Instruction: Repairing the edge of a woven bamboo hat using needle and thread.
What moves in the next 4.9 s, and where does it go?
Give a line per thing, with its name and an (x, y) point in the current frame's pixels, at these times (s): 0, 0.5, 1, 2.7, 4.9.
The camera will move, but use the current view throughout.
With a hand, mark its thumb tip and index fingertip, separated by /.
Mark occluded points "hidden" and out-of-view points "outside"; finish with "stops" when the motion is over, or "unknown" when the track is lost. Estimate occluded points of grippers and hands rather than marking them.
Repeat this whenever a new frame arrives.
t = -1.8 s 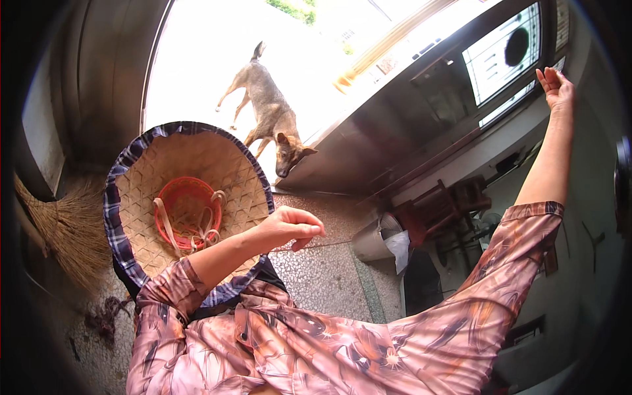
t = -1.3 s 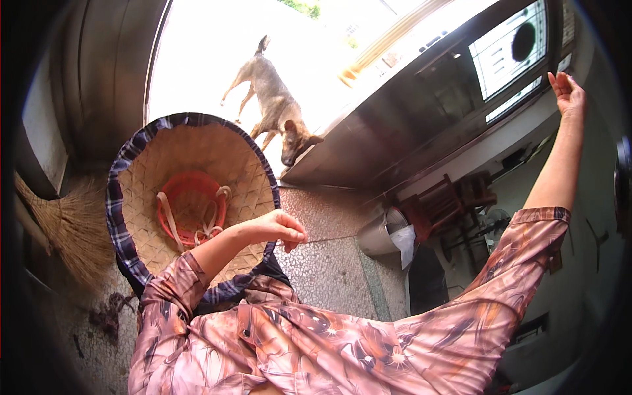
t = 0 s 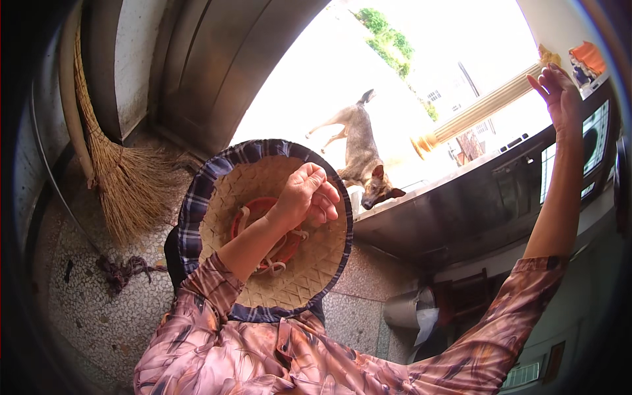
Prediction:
sewing needle with thread: (326, 176) (346, 197) (353, 204) (369, 199) (372, 206)
left hand: (321, 171)/(324, 177) (342, 195)/(341, 202) (344, 204)/(343, 213) (361, 196)/(374, 201) (357, 201)/(365, 206)
right hand: (546, 71)/(539, 62) (576, 90)/(563, 73) (578, 123)/(572, 110) unknown

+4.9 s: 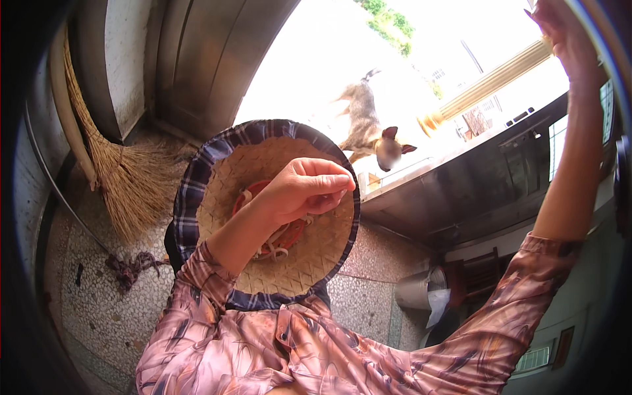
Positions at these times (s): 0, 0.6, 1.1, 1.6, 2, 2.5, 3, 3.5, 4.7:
sewing needle with thread: (354, 183) (335, 160) (339, 156) (333, 156) (356, 166) (391, 153) (380, 160) (376, 157) (373, 171)
left hand: (341, 179)/(350, 184) (322, 157)/(334, 156) (330, 150)/(338, 150) (331, 151)/(337, 144) (346, 167)/(348, 162) (367, 307)/(388, 316) (342, 159)/(350, 160) (348, 169)/(354, 174) (342, 167)/(341, 165)

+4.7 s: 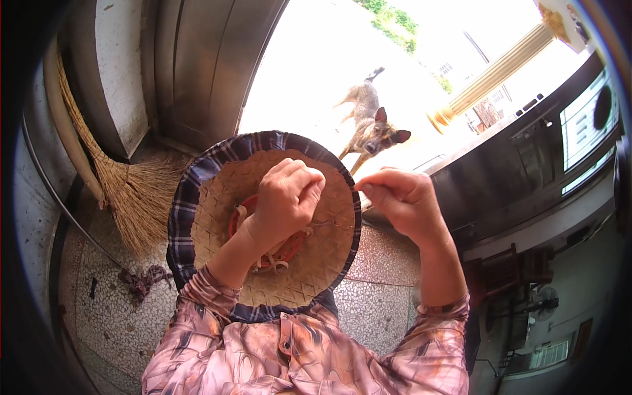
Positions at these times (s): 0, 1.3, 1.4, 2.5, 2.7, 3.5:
sewing needle with thread: (353, 187) (329, 187) (329, 187) (338, 188) stops
left hand: (320, 183)/(318, 182) (320, 184)/(329, 182) (322, 184)/(329, 180) (332, 196)/(314, 197) (333, 194)/(317, 193) (332, 196)/(336, 186)
right hand: (365, 192)/(361, 188) (330, 198)/(332, 200) (328, 201)/(330, 202) (352, 192)/(348, 189) (353, 191)/(350, 190) (347, 195)/(340, 193)

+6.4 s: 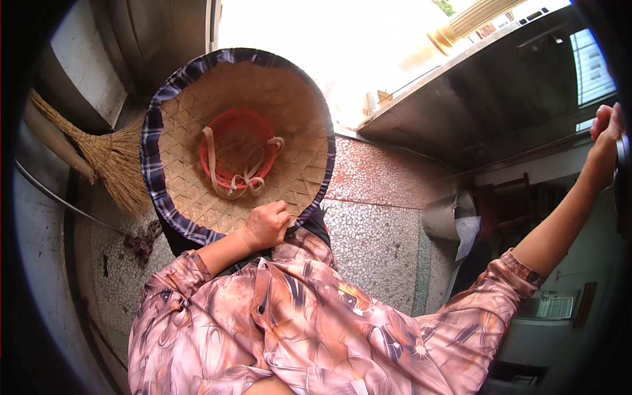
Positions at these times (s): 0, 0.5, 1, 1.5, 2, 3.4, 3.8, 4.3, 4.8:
sewing needle with thread: hidden (607, 129) (607, 138) (580, 139) (379, 199) (291, 210) stops
left hand: (287, 223)/(284, 223) (290, 221)/(287, 220) (283, 224)/(283, 222) (284, 221)/(285, 217) (291, 232)/(286, 225) (282, 211)/(278, 212) (281, 209)/(277, 210) (281, 209)/(277, 211) (280, 211)/(279, 207)

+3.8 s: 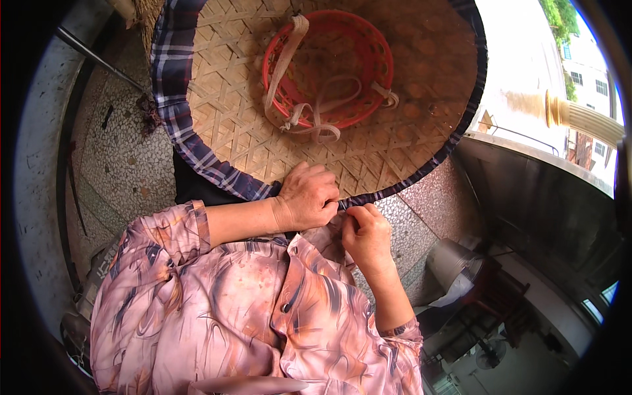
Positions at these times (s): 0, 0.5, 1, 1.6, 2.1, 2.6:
left hand: (334, 202)/(328, 203) (333, 204)/(328, 204) (332, 207)/(334, 200) (331, 201)/(333, 200) (323, 209)/(327, 208) (320, 214)/(325, 214)

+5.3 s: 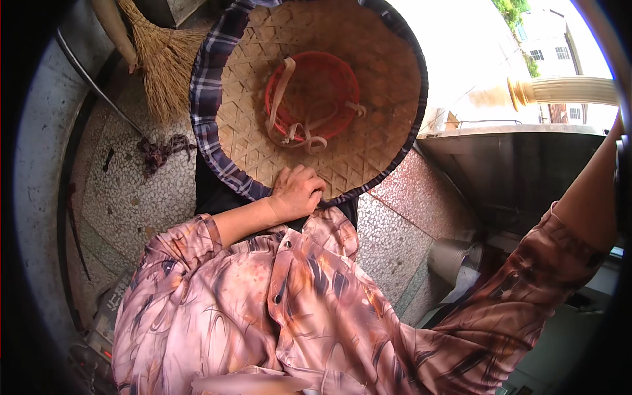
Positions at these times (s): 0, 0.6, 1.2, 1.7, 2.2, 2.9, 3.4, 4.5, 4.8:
woven bamboo hat with plaid trim: (309, 99) (308, 94) (311, 103) (312, 103) (315, 98) (320, 87) (317, 92) stops
sewing needle with thread: hidden (430, 174) hidden hidden hidden hidden (370, 184) (348, 187) (346, 188)
left hand: (318, 195)/(319, 192) (325, 195)/(323, 189) (314, 202)/(315, 190) (310, 205)/(314, 193) (315, 201)/(316, 193) (323, 203)/(323, 190) (330, 193)/(330, 183) (339, 184)/(338, 178) (337, 184)/(336, 180)

